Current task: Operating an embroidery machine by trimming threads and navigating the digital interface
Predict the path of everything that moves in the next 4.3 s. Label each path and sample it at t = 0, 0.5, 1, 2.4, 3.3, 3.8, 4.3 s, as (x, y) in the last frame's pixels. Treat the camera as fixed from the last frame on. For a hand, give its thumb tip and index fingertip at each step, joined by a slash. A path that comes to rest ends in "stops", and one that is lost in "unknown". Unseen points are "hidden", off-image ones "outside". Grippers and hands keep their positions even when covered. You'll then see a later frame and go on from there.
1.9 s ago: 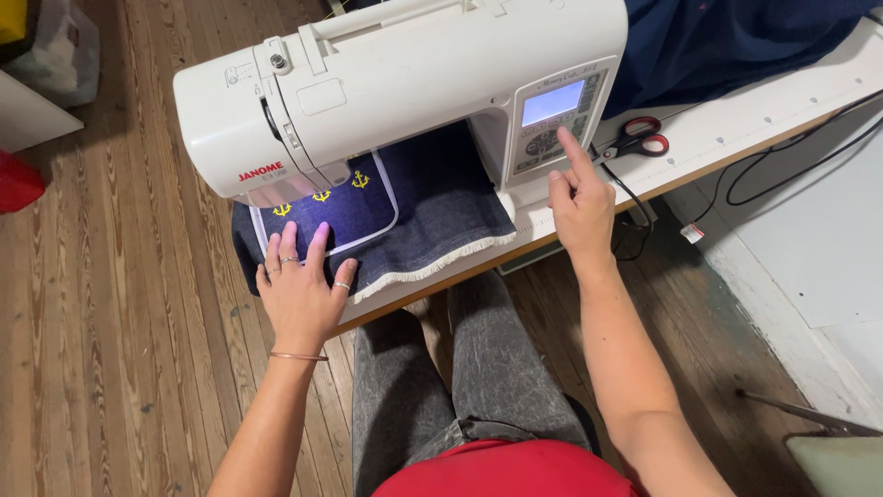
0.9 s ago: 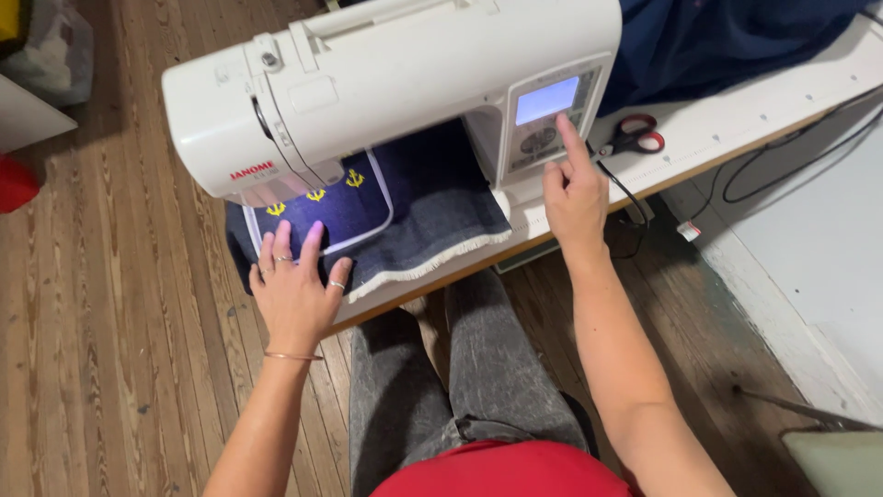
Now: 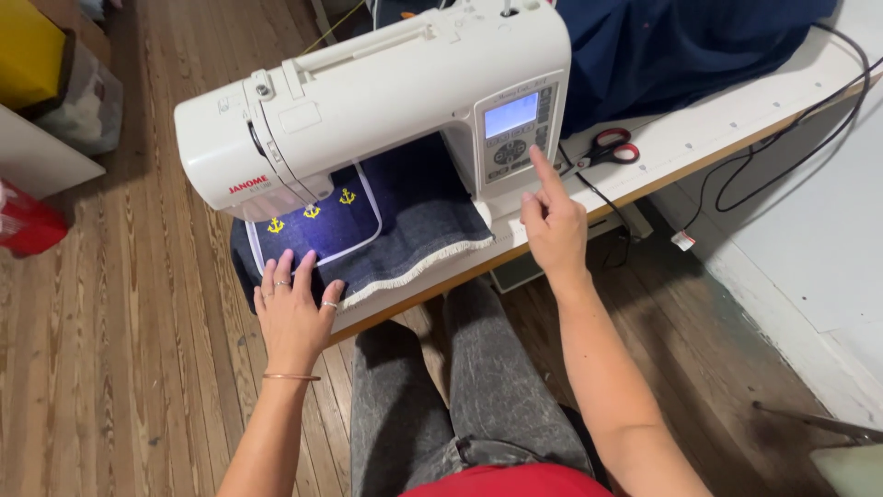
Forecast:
right hand: (530, 199)/(533, 152) (516, 193)/(528, 143) (532, 172)/(552, 124) (516, 182)/(532, 138) (508, 172)/(539, 120) (511, 172)/(538, 122) (520, 157)/(538, 121)

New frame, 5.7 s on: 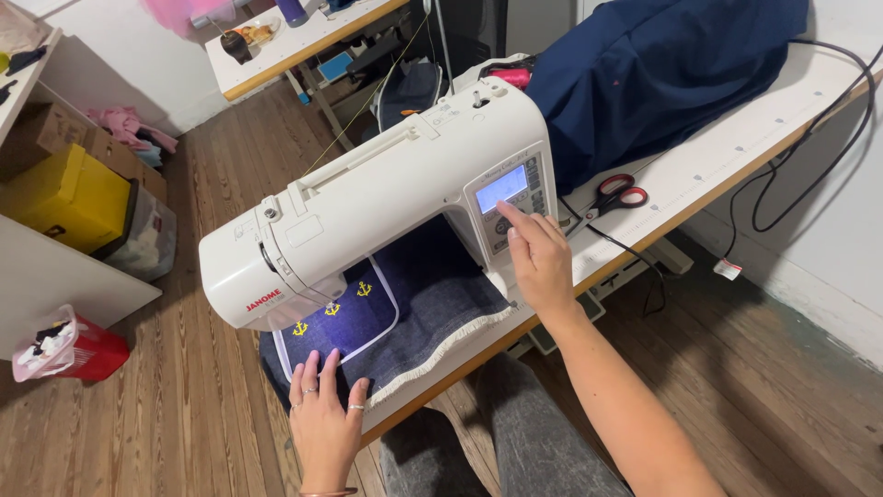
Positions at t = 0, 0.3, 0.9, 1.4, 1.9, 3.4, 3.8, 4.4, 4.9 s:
left hand: (362, 383)/(335, 354) (361, 385)/(333, 355) (359, 383)/(333, 354) (360, 384)/(334, 354) (378, 409)/(349, 376) (379, 403)/(366, 370) (378, 403)/(366, 371) (374, 406)/(366, 371) (365, 413)/(367, 372)
right hand: (513, 230)/(499, 204) (510, 230)/(497, 201) (525, 255)/(507, 234) (525, 259)/(505, 242) (524, 248)/(519, 215) (502, 257)/(498, 216) (511, 244)/(518, 194) (524, 237)/(531, 188) (525, 251)/(524, 204)

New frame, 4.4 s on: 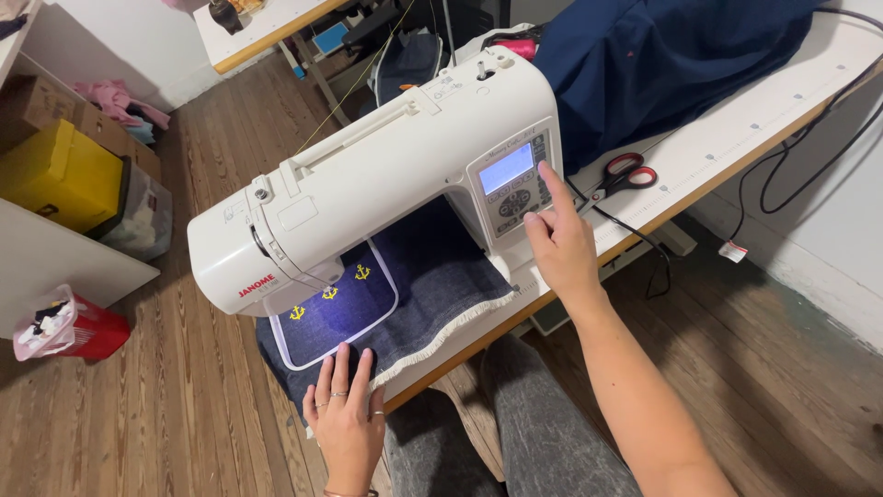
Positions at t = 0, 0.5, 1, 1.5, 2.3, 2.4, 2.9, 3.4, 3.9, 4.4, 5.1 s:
right hand: (532, 216)/(541, 164) (533, 231)/(533, 182) (529, 228)/(515, 195) (517, 226)/(503, 189) (521, 221)/(508, 185) (518, 219)/(506, 181) (514, 216)/(505, 178) (517, 215)/(504, 176) (525, 212)/(511, 175) (523, 214)/(510, 178) (518, 215)/(503, 178)

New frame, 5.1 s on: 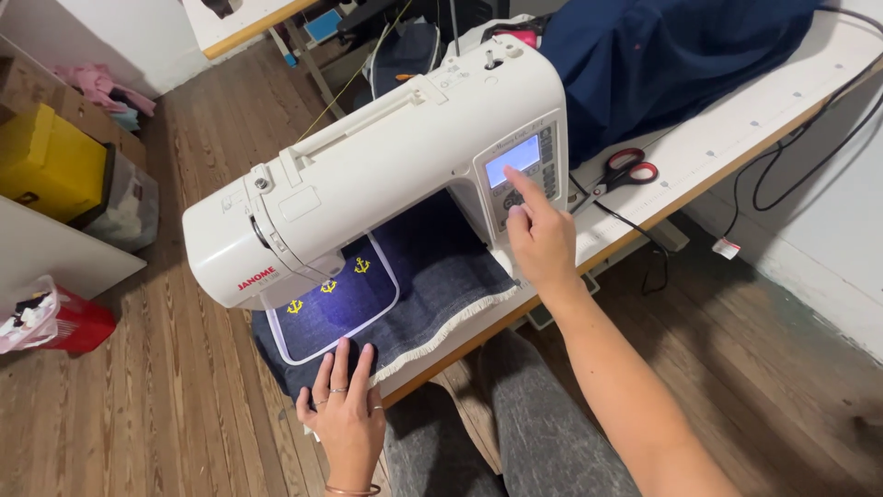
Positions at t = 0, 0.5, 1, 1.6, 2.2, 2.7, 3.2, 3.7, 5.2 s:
right hand: (523, 208)/(507, 170) (552, 223)/(537, 195) (542, 204)/(535, 165) (524, 218)/(503, 191) (526, 207)/(507, 179) (532, 215)/(512, 186) (523, 212)/(507, 181) (534, 194)/(517, 165) (540, 198)/(525, 166)

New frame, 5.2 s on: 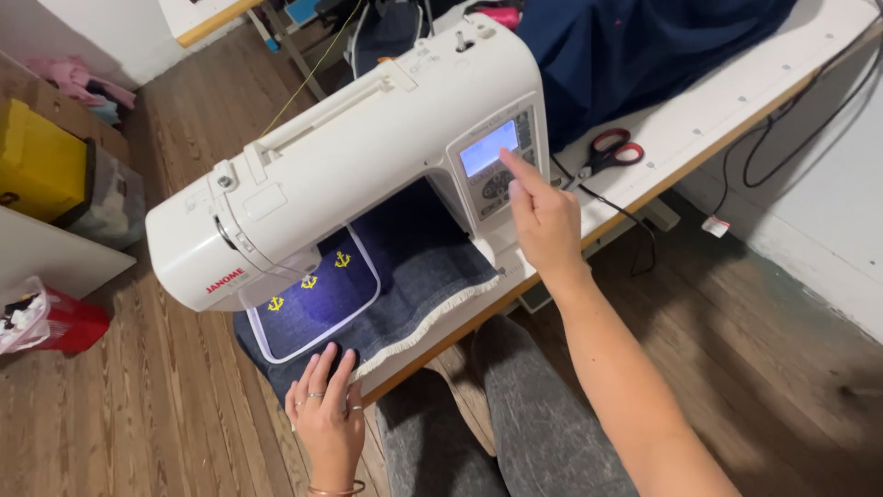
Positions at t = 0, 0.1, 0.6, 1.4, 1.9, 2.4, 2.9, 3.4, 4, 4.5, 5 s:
right hand: (521, 186)/(505, 153) (531, 193)/(515, 163) (542, 207)/(524, 182) (537, 194)/(527, 153) (533, 194)/(522, 153) (530, 188)/(520, 142) (542, 201)/(530, 157) (539, 209)/(524, 166) (532, 194)/(520, 148) (529, 199)/(516, 155) (532, 191)/(519, 144)

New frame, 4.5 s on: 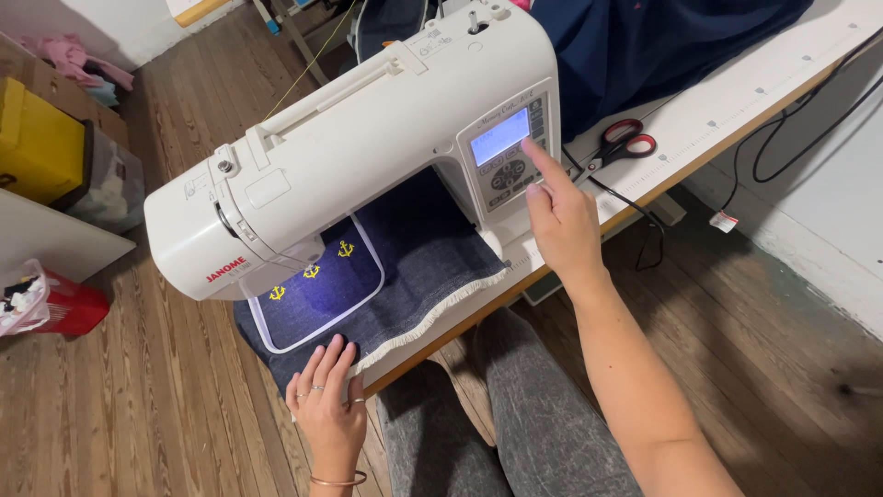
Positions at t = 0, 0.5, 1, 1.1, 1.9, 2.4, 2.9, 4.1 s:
right hand: (537, 188)/(524, 141) (540, 179)/(528, 130) (541, 178)/(529, 131) (540, 179)/(529, 131) (547, 190)/(533, 145) (536, 197)/(518, 155) (517, 199)/(499, 161) (513, 199)/(496, 159)

